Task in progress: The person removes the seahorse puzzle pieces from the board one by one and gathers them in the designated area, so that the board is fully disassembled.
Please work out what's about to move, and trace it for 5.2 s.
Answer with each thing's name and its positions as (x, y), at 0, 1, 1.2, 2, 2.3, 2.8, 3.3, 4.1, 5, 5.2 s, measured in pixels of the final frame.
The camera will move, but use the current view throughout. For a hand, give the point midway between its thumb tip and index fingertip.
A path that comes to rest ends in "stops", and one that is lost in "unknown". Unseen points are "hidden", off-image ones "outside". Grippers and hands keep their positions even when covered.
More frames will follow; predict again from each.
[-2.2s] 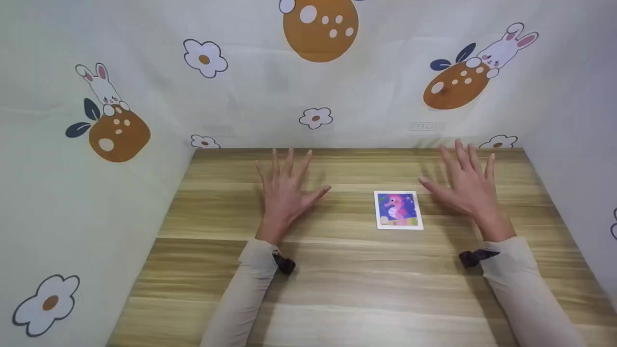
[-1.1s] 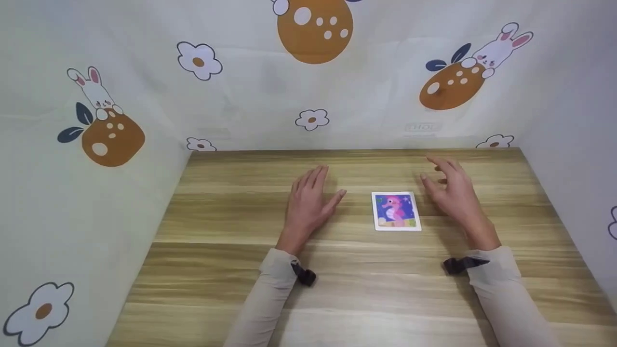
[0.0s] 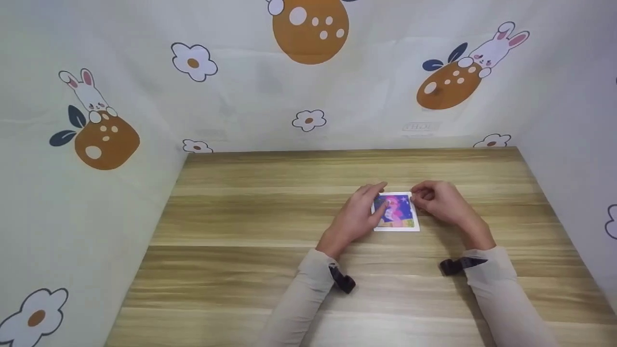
left hand: (383, 197) (402, 203) (403, 204) (405, 213) (406, 214) (404, 214) (404, 215) (402, 203) stops

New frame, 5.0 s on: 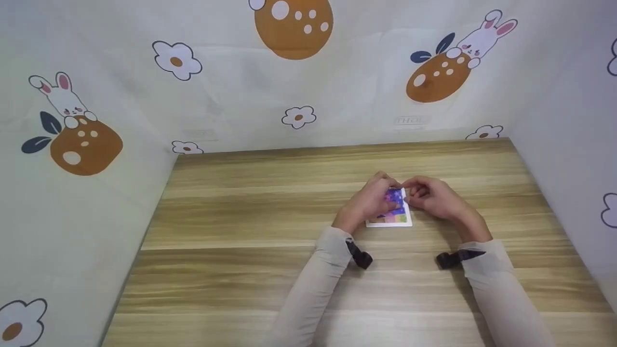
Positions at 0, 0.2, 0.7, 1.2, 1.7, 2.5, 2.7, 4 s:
blue starry corner puzzle piece: (396, 194) (397, 194) (396, 193) (394, 192) (395, 190) (356, 188) (348, 193) (351, 196)
left hand: (395, 198) (395, 198) (394, 198) (393, 196) (394, 195) (355, 192) (347, 195) (345, 196)

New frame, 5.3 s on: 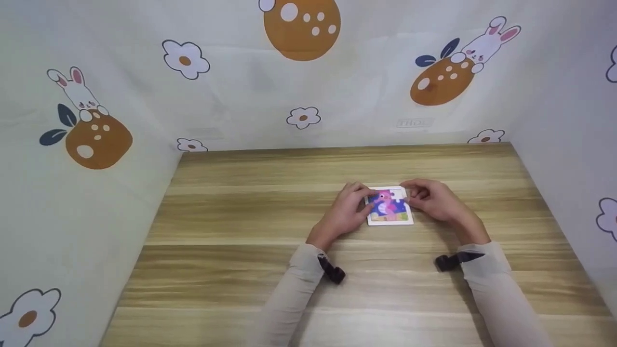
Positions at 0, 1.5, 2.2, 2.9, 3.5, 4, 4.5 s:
left hand: (372, 201) (389, 200) (389, 200) (388, 197) (386, 196) (385, 198) (376, 190)

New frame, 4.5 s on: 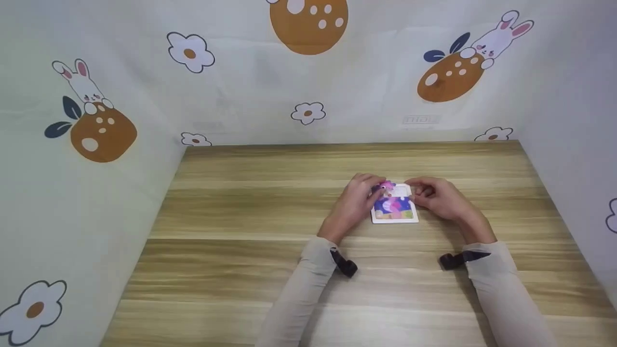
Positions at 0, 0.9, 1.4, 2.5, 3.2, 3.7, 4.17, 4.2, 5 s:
pink seahorse head puzzle piece: (387, 186) (346, 190) (344, 192) (345, 192) (341, 191) stops
left hand: (381, 187) (342, 193) (338, 196) (339, 196) (359, 198) (376, 198) stops

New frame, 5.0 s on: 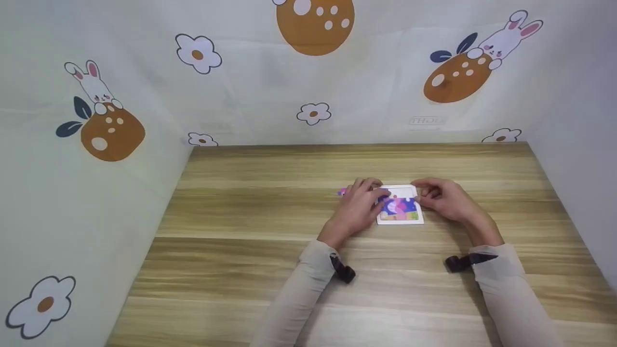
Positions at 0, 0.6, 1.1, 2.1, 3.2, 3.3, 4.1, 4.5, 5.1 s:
blue-green corner puzzle piece: (383, 194) (382, 193) (382, 192) (353, 180) (332, 194) stops
left hand: (384, 201) (382, 195) (380, 194) (350, 184) (327, 195) (327, 196) (329, 196) (329, 196) (335, 192)

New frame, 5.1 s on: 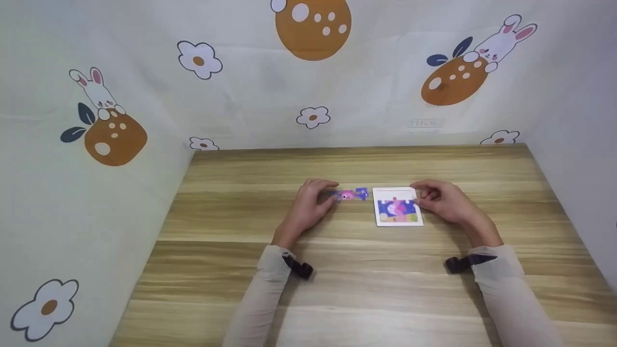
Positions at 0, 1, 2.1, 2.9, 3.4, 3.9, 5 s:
blue edge puzzle piece: (410, 207) (410, 207) (410, 207) (412, 208) (412, 208) (397, 202) (365, 207)
left hand: (335, 194) (404, 208) (406, 207) (408, 209) (407, 210) (392, 204) (362, 210)

